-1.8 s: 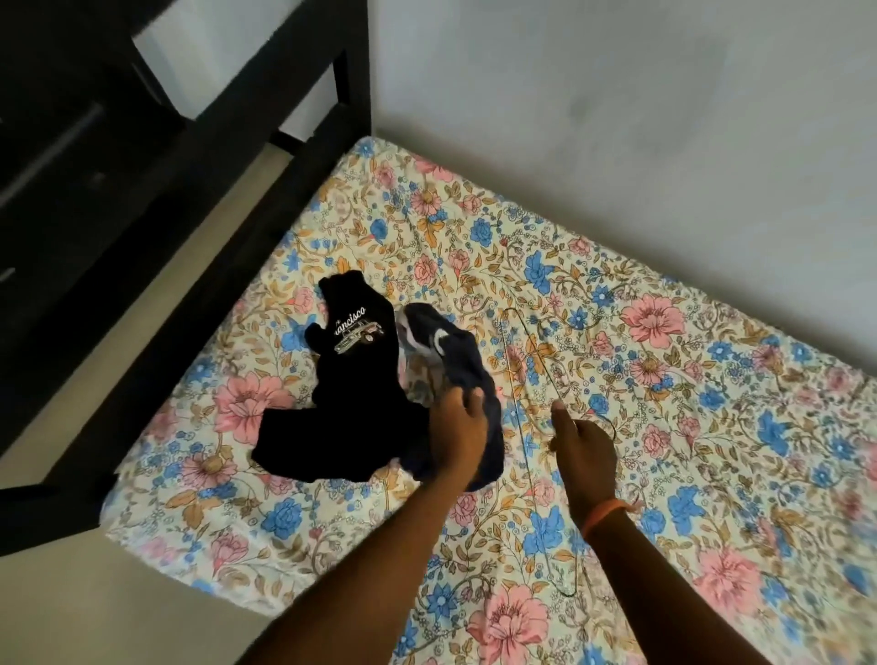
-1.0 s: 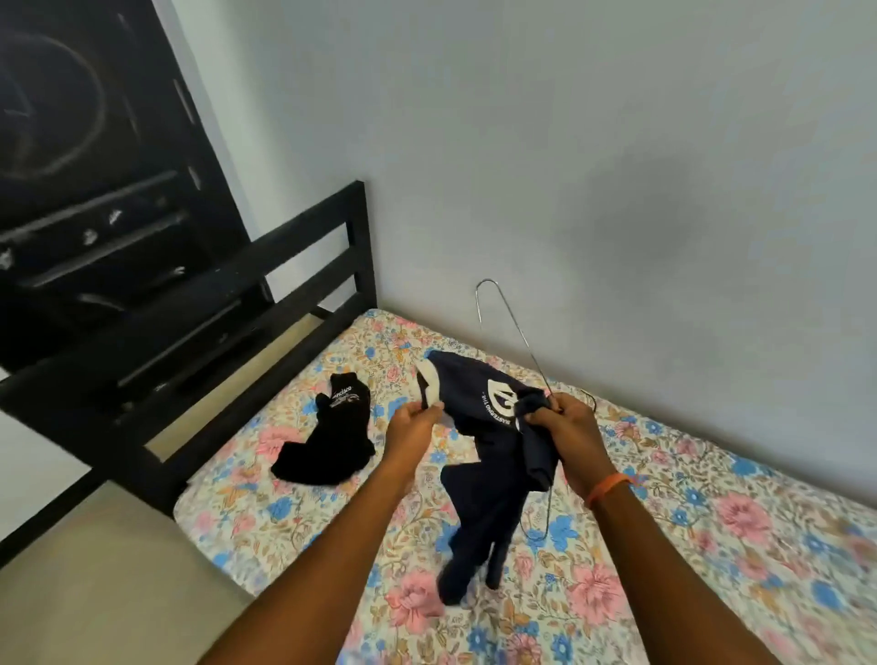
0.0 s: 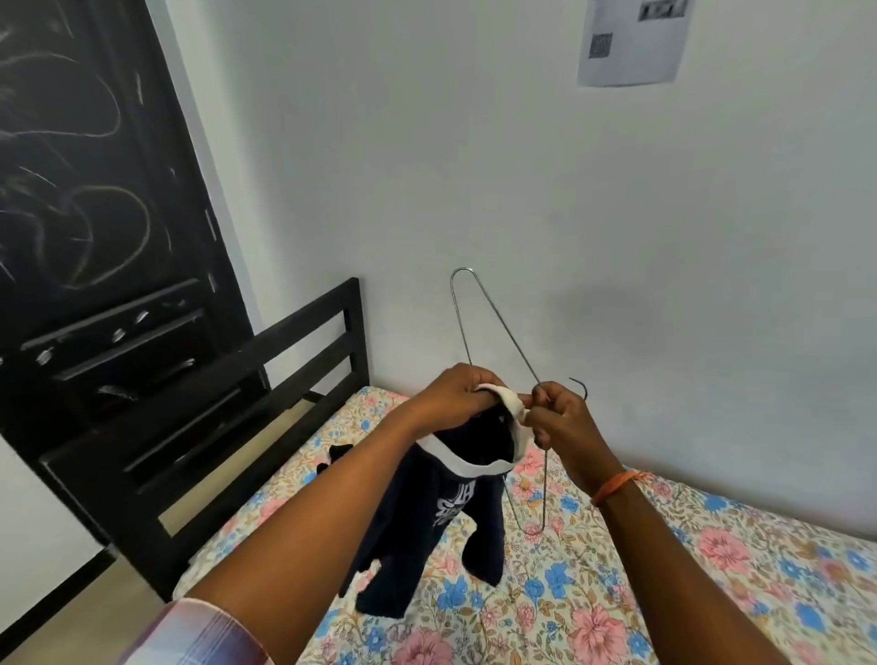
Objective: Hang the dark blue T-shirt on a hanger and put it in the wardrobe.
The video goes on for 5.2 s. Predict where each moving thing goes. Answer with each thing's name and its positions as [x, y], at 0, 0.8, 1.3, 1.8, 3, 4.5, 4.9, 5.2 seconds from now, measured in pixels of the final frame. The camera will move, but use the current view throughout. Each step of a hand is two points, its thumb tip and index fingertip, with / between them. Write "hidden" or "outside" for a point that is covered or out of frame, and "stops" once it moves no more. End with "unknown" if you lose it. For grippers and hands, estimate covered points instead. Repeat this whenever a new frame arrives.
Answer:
dark blue T-shirt with white collar: [438, 500] [488, 522] [419, 538] [420, 526] [448, 481] [500, 536] [480, 533] [466, 531]
metal wire hanger: [514, 391] [549, 390] [586, 334] [565, 349] [490, 375] [510, 422] [503, 405] [500, 403]
left hand: [494, 399]/[509, 399] [453, 396]/[454, 395] [485, 417]/[468, 413] [449, 382]/[444, 390] [413, 289]/[413, 309] [465, 369]/[464, 383] [449, 378]/[453, 372] [471, 389]/[461, 375]
right hand: [517, 421]/[545, 410] [558, 368]/[582, 405] [620, 312]/[609, 361] [596, 336]/[572, 379] [514, 368]/[520, 413] [484, 364]/[486, 358] [501, 368]/[532, 314] [489, 359]/[536, 301]

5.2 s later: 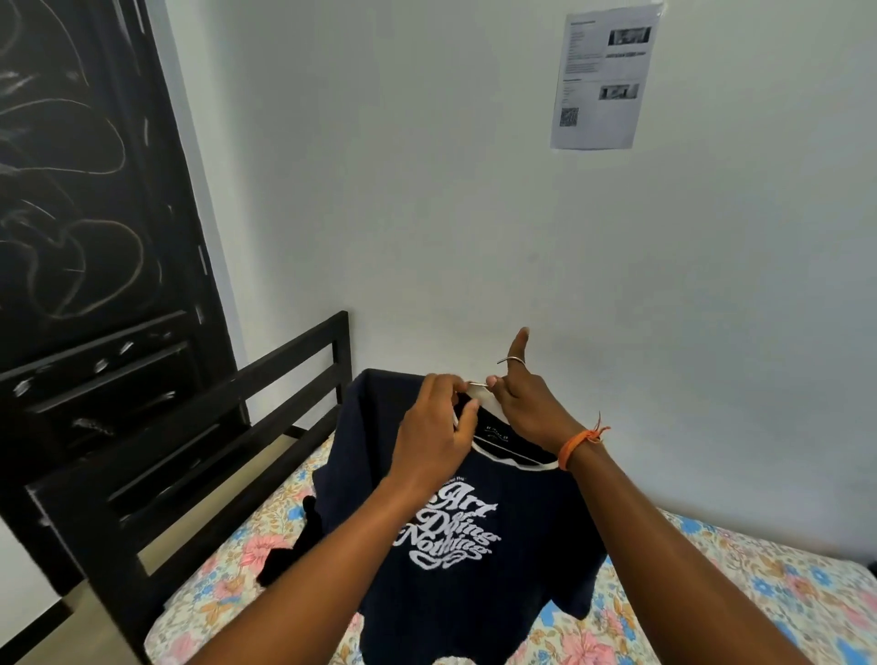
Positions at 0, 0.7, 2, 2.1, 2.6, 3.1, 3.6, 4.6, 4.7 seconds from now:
dark blue T-shirt with white collar: [473, 528] [516, 522] [741, 629] [780, 664] outside hidden hidden hidden hidden
metal wire hanger: [499, 414] [526, 401] [831, 512] [873, 540] outside hidden hidden hidden hidden
left hand: [476, 400]/[466, 388] [512, 437]/[513, 450] [747, 446]/[744, 452] [782, 465]/[777, 474] outside unknown
right hand: [489, 375]/[527, 326] [518, 361]/[549, 306] [860, 489]/[839, 475] outside outside unknown

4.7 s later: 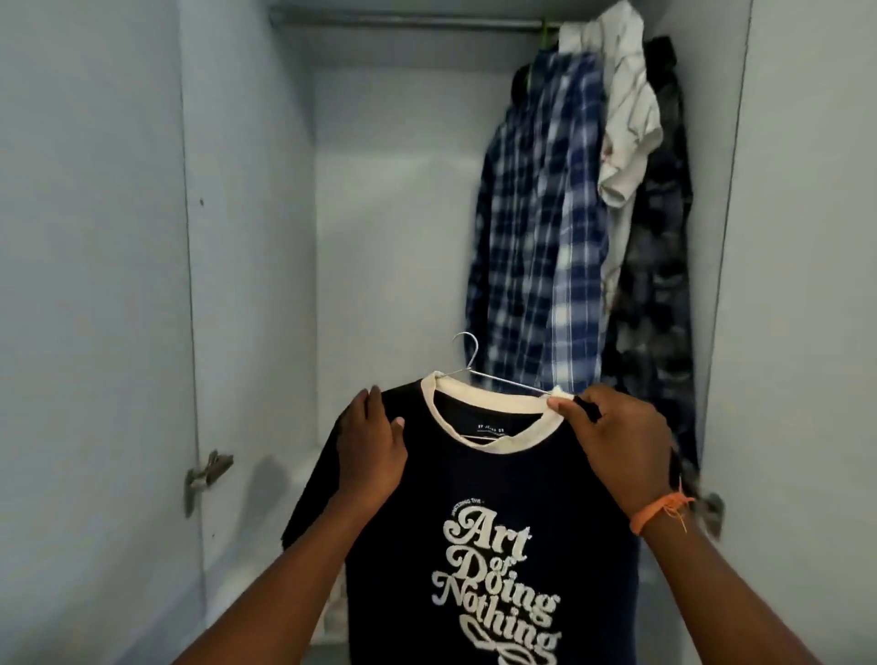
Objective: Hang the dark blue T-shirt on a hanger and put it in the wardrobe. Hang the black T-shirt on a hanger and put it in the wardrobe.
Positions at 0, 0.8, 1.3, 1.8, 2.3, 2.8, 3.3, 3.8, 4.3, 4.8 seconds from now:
dark blue T-shirt with white collar: [493, 555] [464, 247] [483, 199] [488, 197] [486, 207] [431, 323] [431, 323] [431, 323] hidden hidden
metal wire hanger: [474, 384] [468, 121] [486, 56] [496, 54] [482, 74] [482, 74] hidden hidden hidden hidden
metal wire hanger: [328, 466] [328, 466] [328, 466] [328, 466] [328, 466] [328, 466] [328, 466] [336, 476] [321, 508] [225, 628]
left hand: [396, 416]/[372, 388] [451, 180]/[445, 176] [483, 130]/[477, 133] [488, 125]/[480, 129] [480, 148]/[475, 158] [414, 306]/[405, 296] [333, 481]/[323, 476] [339, 513]/[335, 517] [361, 569]/[353, 555] outside
right hand: [550, 399]/[582, 419] [507, 107]/[531, 115] [523, 41]/[543, 31] [536, 40]/[550, 34] [501, 128]/[510, 103] [431, 301]/[441, 291] [351, 459]/[358, 452] [355, 464]/[364, 455] [346, 489]/[339, 482] [270, 617]/[278, 621]

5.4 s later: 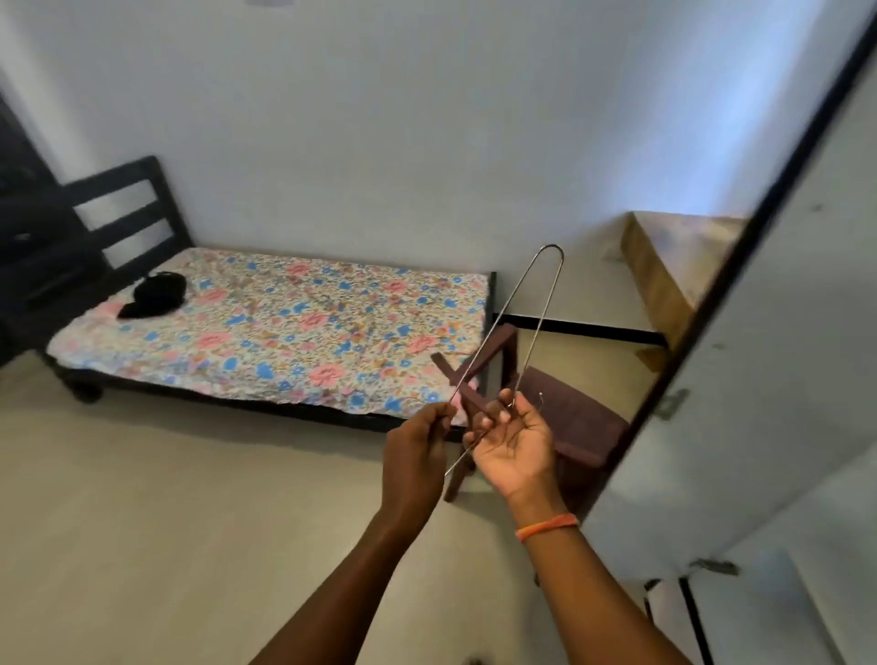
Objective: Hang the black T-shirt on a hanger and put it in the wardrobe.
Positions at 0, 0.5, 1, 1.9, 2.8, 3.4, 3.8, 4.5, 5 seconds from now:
black San Francisco T-shirt: [156, 295] [156, 295] [156, 295] [156, 295] [160, 292] [157, 290] [160, 294] [124, 192] [98, 167]
metal wire hanger: [502, 363] [263, 277] [159, 220] [133, 195] [164, 246] [181, 252] [185, 251] [174, 161] [145, 107]
left hand: [450, 420]/[459, 410] [229, 314]/[233, 309] [128, 244]/[134, 245] [96, 220]/[102, 221] [155, 278]/[149, 286] [169, 278]/[166, 284] [160, 290]/[165, 289] [126, 190]/[122, 189] [102, 140]/[112, 139]
right hand: [513, 396]/[503, 398] [286, 294]/[276, 304] [187, 227]/[179, 233] [150, 196]/[144, 197] [176, 246]/[167, 245] [192, 251]/[184, 251] [197, 251]/[187, 250] [188, 162]/[179, 165] [159, 110]/[146, 118]

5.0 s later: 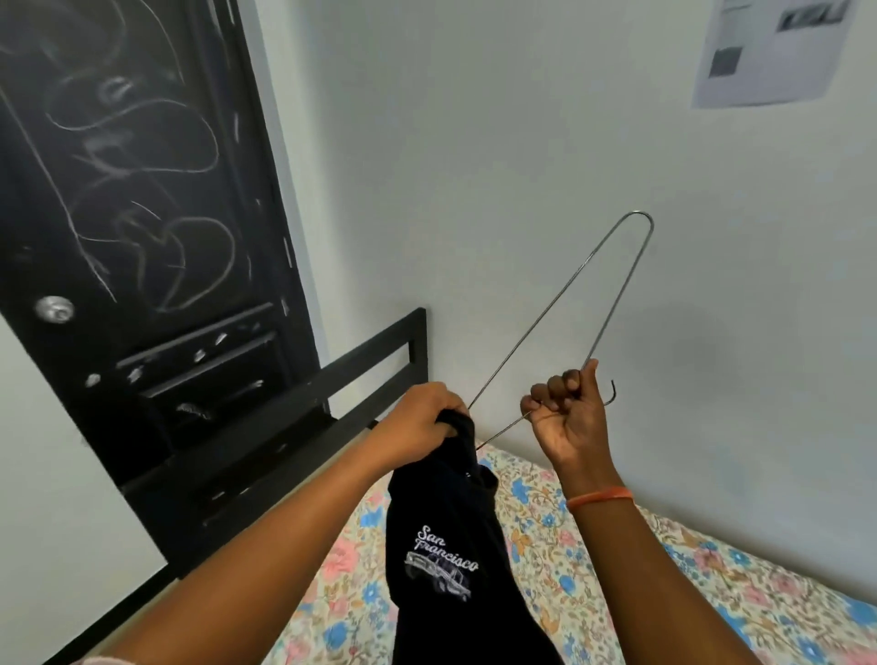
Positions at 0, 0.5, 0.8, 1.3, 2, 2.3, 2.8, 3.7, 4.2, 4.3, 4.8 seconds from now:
black San Francisco T-shirt: [449, 562] [409, 539] [391, 525] [392, 535] [428, 501] [434, 499] [481, 579] [477, 573] [510, 602] [516, 608] [576, 626]
metal wire hanger: [559, 350] [581, 345] [595, 349] [547, 354] [479, 405] [483, 418] [494, 464] [497, 453] [516, 457] [521, 461] [595, 475]
left hand: [449, 425]/[467, 421] [416, 411]/[417, 403] [405, 405]/[401, 397] [430, 395]/[435, 396] [416, 333]/[403, 319] [354, 326]/[369, 324] [464, 396]/[475, 392] [428, 408]/[441, 398] [457, 410]/[457, 413] [470, 417]/[472, 414] [536, 438]/[546, 427]
right hand: [591, 359]/[569, 389] [625, 360]/[597, 393] [636, 366]/[606, 399] [583, 360]/[560, 399] [509, 398]/[518, 443] [511, 425]/[522, 459] [468, 432]/[470, 436] [491, 411]/[500, 426] [512, 396]/[525, 417] [513, 402]/[523, 420] [583, 414]/[587, 428]

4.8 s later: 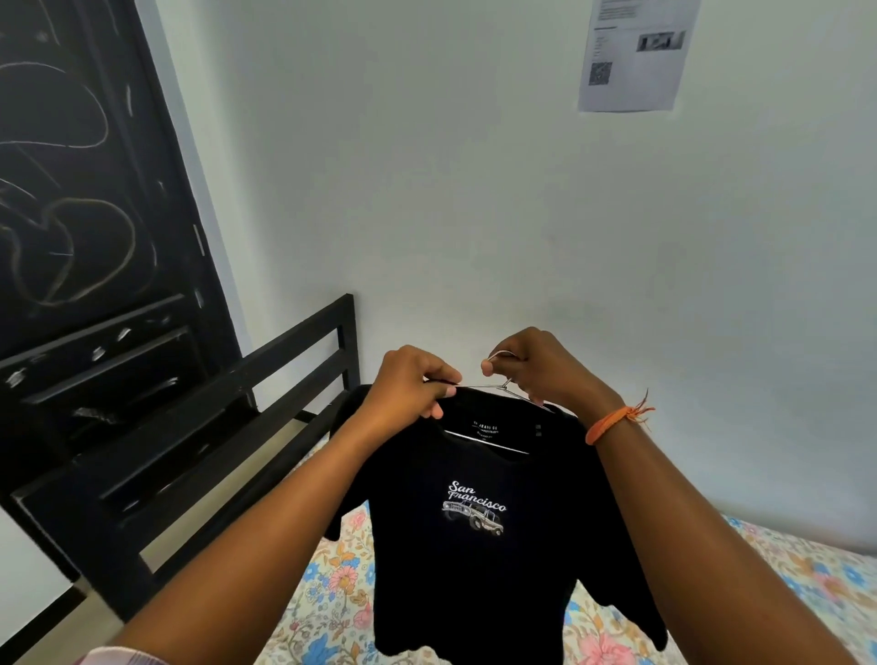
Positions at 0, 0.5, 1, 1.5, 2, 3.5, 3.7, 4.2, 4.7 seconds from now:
black San Francisco T-shirt: [482, 528] [503, 535] [509, 588] [559, 656] [626, 654] outside hidden hidden hidden
metal wire hanger: [496, 411] [536, 426] [580, 445] [605, 497] [633, 456] outside hidden hidden hidden
left hand: [449, 387]/[457, 378] [501, 400]/[507, 392] [563, 552]/[578, 494] [560, 537]/[580, 520] [611, 560]/[617, 550] outside unknown
right hand: [485, 363]/[489, 375] [535, 377]/[537, 393] [576, 374]/[590, 402] [587, 444]/[607, 449] [635, 368]/[639, 395] outside unknown

